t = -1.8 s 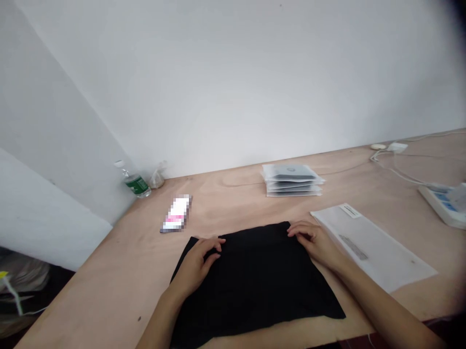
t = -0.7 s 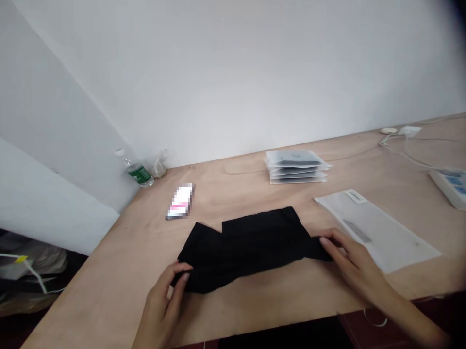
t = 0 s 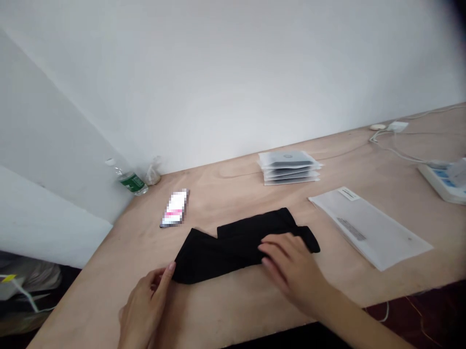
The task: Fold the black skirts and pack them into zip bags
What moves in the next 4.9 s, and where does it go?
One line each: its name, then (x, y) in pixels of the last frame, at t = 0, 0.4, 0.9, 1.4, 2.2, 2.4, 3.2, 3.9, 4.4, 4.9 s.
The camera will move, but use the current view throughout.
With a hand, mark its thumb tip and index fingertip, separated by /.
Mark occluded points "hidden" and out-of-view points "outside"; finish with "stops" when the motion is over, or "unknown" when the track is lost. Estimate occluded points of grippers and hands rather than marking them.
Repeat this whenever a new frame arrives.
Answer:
black skirt: (244, 247) (244, 239) (260, 239) (259, 241) (262, 234) (261, 234) (262, 234) (257, 250) (257, 243) (260, 241)
frosted zip bag: (367, 226) (367, 226) (367, 226) (367, 226) (367, 226) (367, 226) (369, 225) (242, 208) (233, 208) (232, 204)
left hand: (175, 265)/(172, 268) (191, 254)/(185, 261) (246, 271)/(243, 261) (228, 252)/(202, 240) (265, 264)/(276, 253) (259, 262)/(273, 250) (258, 264)/(273, 248) (244, 234)/(252, 225) (226, 232)/(234, 220) (225, 233)/(233, 214)
right hand: (270, 258)/(261, 246) (225, 298)/(221, 264) (296, 251)/(289, 238) (301, 239)/(297, 228) (284, 234)/(282, 221) (281, 233)/(274, 219) (325, 229)/(329, 217) (263, 237)/(243, 227) (262, 234)/(265, 223) (265, 232)/(265, 219)

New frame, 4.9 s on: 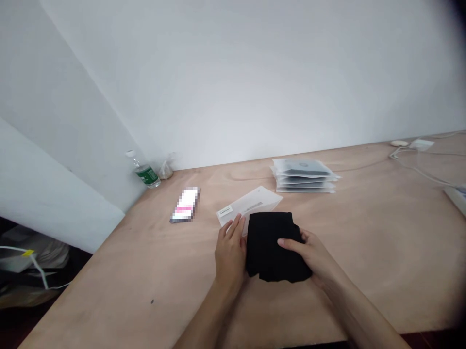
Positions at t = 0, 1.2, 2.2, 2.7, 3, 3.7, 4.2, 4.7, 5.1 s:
black skirt: (274, 247) (267, 227) (266, 228) (266, 230) (266, 230) (265, 229) (266, 236) (263, 230) (259, 236)
frosted zip bag: (248, 207) (268, 224) (264, 233) (264, 234) (264, 235) (264, 234) (267, 239) (263, 229) (259, 236)
left hand: (237, 235)/(246, 216) (249, 256)/(269, 243) (226, 260)/(234, 259) (224, 261)/(230, 262) (225, 262)/(230, 262) (224, 261)/(228, 265) (231, 265)/(233, 260) (273, 245)/(260, 218) (252, 235)/(242, 215)
right hand: (280, 239)/(280, 226) (279, 221)/(266, 222) (244, 253)/(244, 230) (237, 260)/(234, 260) (237, 260)/(233, 258) (260, 258)/(251, 260) (311, 254)/(297, 246) (267, 250)/(260, 220) (264, 263)/(257, 226)

